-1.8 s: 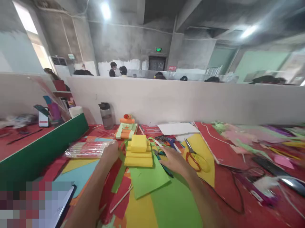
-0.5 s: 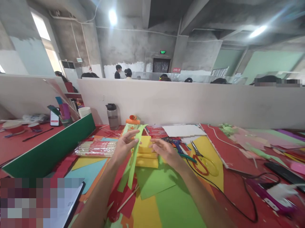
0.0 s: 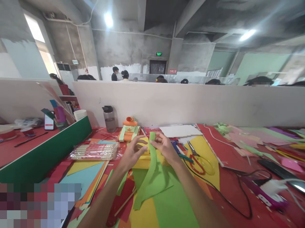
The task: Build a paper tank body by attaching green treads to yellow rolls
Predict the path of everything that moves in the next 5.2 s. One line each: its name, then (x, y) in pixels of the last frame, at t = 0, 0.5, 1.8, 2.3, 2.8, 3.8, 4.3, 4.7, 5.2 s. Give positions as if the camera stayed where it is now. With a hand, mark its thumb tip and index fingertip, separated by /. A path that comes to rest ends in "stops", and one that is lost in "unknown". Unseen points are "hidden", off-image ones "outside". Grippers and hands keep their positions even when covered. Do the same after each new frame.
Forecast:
long light-green paper strip: (151, 170) (156, 183) (152, 182) stops
left hand: (147, 148)/(146, 137) (146, 146)/(149, 146) (147, 146)/(147, 147) (148, 147)/(148, 148) (149, 149)/(147, 151) (149, 148)/(148, 145) (148, 147)/(147, 150) (148, 147)/(148, 147) (149, 149)/(149, 151)
right hand: (151, 141)/(151, 136) (149, 148)/(148, 146) (150, 146)/(147, 145) (150, 147)/(149, 148) (149, 148)/(148, 149) (150, 148)/(148, 144) (151, 146)/(149, 143) (150, 146)/(149, 147) (149, 148)/(149, 150)

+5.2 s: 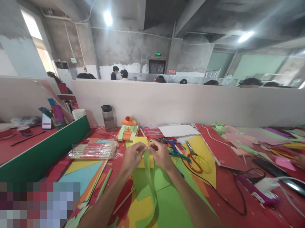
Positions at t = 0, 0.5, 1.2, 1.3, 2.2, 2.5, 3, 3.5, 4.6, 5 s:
long light-green paper strip: (151, 181) (153, 177) (149, 178) (149, 178) (152, 177) (153, 176) (146, 178) (144, 180) (149, 181) (153, 181)

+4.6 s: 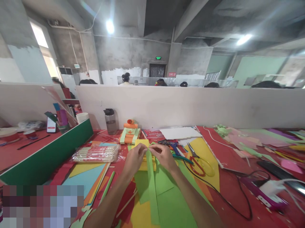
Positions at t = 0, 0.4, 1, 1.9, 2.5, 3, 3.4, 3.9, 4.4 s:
long light-green paper strip: (152, 184) (155, 184) (155, 179) (152, 176) (152, 177) (152, 177) (152, 177) (154, 179) (145, 177)
right hand: (150, 150)/(148, 147) (150, 150)/(148, 148) (151, 151)/(150, 154) (151, 151)/(149, 149) (152, 148)/(150, 147) (151, 149)/(149, 149) (151, 151)/(150, 154) (149, 151)/(149, 150) (151, 149)/(149, 148)

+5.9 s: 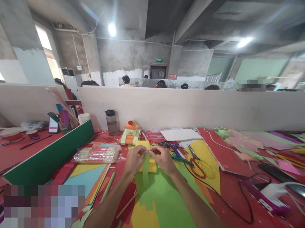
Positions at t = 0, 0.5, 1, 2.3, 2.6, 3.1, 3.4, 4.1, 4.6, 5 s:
long light-green paper strip: (146, 178) (149, 177) (146, 174) (147, 176) (148, 175) (149, 173) (149, 173) (147, 175) (149, 176) (152, 172)

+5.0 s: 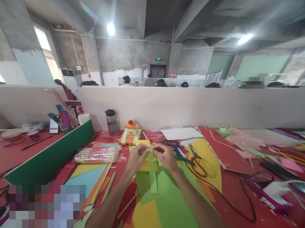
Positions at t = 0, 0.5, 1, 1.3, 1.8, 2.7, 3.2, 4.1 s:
long light-green paper strip: (152, 172) (151, 171) (152, 175) (151, 177) (151, 175) (153, 171) (154, 172) (172, 179)
left hand: (150, 149)/(150, 150) (149, 149)/(149, 148) (149, 151)/(149, 152) (149, 152)/(149, 155) (149, 150)/(149, 150) (149, 153)/(149, 155) (149, 152)/(149, 153) (161, 164)/(161, 167)
right hand: (153, 150)/(150, 148) (152, 150)/(150, 148) (151, 151)/(149, 151) (152, 152)/(152, 156) (151, 151)/(151, 149) (151, 153)/(150, 152) (152, 151)/(150, 150) (163, 162)/(161, 162)

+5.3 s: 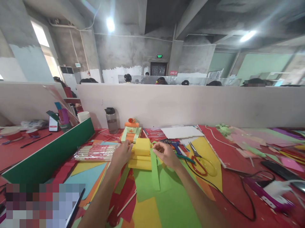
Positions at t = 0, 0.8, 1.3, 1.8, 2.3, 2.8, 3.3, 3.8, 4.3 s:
long light-green paper strip: (155, 170) (156, 161) (148, 169) (153, 166) (152, 166) (154, 165) (156, 168) (157, 169) (151, 163)
left hand: (131, 145)/(130, 147) (126, 152)/(129, 149) (149, 149)/(150, 148) (149, 148)/(151, 149) (149, 148)/(149, 148) (150, 148)/(151, 148) (150, 150)/(150, 152) (149, 151)/(151, 152) (151, 149)/(151, 147)
right hand: (154, 149)/(154, 150) (160, 143)/(161, 143) (152, 149)/(153, 149) (152, 149)/(152, 149) (153, 149)/(151, 146) (154, 147)/(151, 147) (152, 149)/(151, 151) (153, 149)/(152, 151) (153, 146)/(151, 146)

